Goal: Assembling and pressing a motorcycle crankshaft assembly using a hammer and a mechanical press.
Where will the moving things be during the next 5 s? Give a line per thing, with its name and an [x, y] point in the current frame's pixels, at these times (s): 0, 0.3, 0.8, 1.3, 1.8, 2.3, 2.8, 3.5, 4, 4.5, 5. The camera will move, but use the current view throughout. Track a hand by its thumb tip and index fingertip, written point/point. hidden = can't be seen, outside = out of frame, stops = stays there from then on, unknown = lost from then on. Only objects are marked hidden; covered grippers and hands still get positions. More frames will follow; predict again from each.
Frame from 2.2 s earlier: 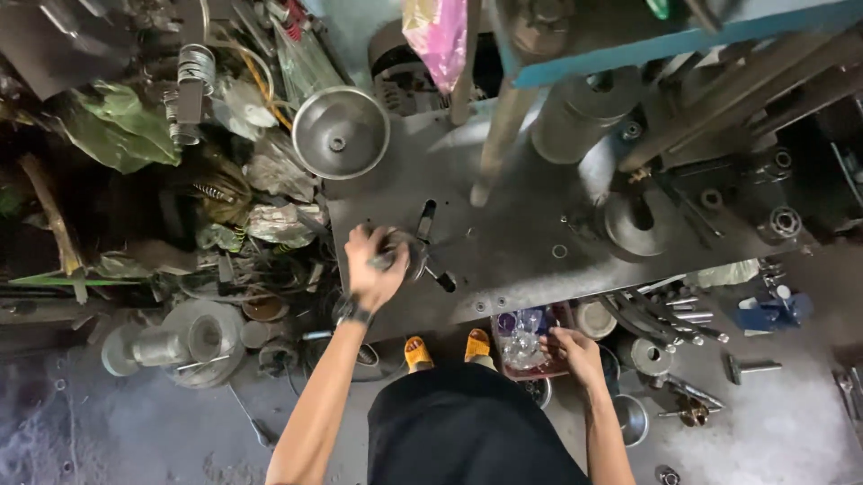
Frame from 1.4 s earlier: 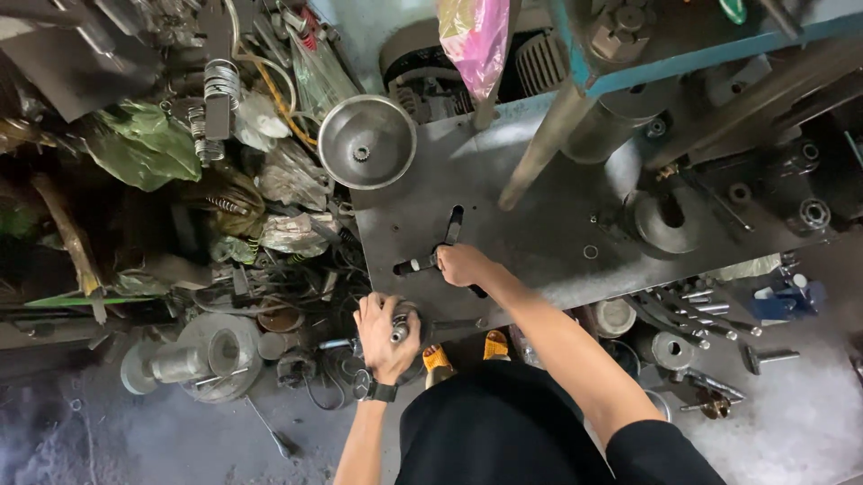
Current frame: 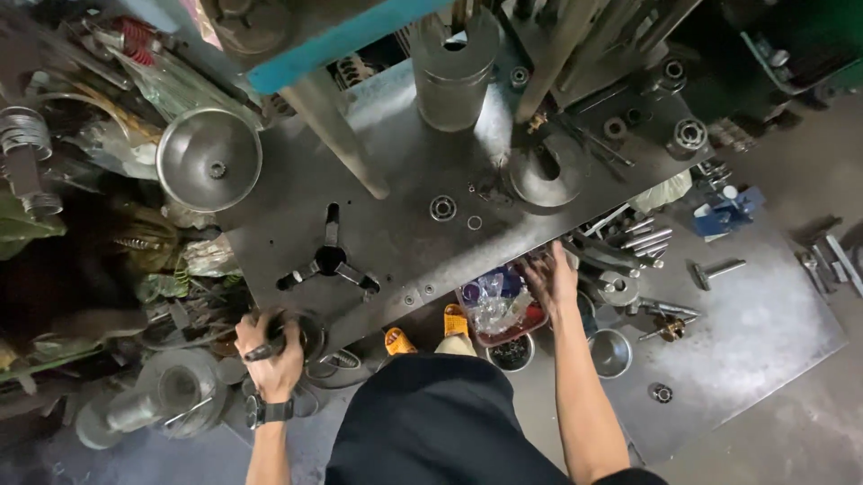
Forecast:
steel motorcycle crankshaft: [287, 337] [295, 342] [302, 342] [299, 342] [303, 336] [219, 366] [193, 341] [298, 254] [322, 248] stops
left hand: [292, 323]/[279, 310] [297, 327]/[284, 317] [300, 330]/[285, 317] [300, 331]/[287, 319] [305, 327]/[290, 317] [264, 367]/[196, 365] [137, 341]/[199, 279] [300, 241]/[286, 231] [326, 237]/[313, 233] [342, 268]/[298, 249] [342, 270]/[302, 255]
right hand: [557, 246]/[551, 245] [537, 240]/[540, 237] [539, 243]/[537, 243] [540, 242]/[538, 243] [428, 288]/[417, 299] [142, 346]/[162, 324] [113, 339]/[99, 317] [363, 232]/[360, 219] [406, 230]/[405, 212] [543, 264]/[543, 259] [514, 247]/[517, 246]

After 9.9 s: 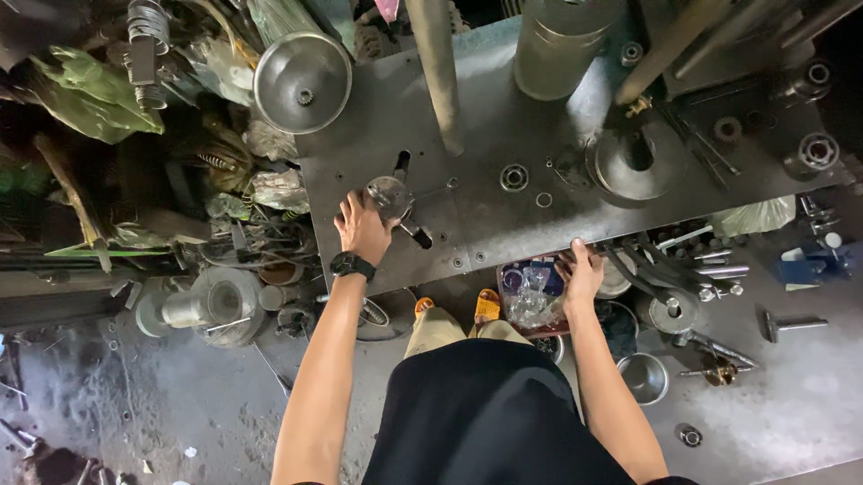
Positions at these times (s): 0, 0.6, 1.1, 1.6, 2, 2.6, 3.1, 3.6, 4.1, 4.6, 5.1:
curved press control lever: [638, 279] [638, 279] [638, 279] [638, 279] [638, 279] [656, 284] [654, 302] [648, 285] [642, 274] [648, 284] [654, 283]
left hand: [392, 221]/[365, 192] [393, 222]/[367, 196] [391, 221]/[365, 194] [393, 222]/[364, 195] [393, 223]/[365, 195] [490, 294]/[485, 279] [538, 304]/[535, 284] [532, 297]/[528, 278] [517, 302]/[512, 285] [517, 299]/[513, 283] [427, 230]/[404, 223]
right hand: [577, 242]/[578, 243] [577, 242]/[580, 243] [577, 242]/[581, 243] [576, 242]/[579, 243] [576, 243]/[579, 244] [653, 304]/[657, 305] [651, 308]/[663, 324] [651, 291]/[660, 300] [654, 271]/[647, 279] [657, 284]/[655, 289] [584, 295]/[571, 299]

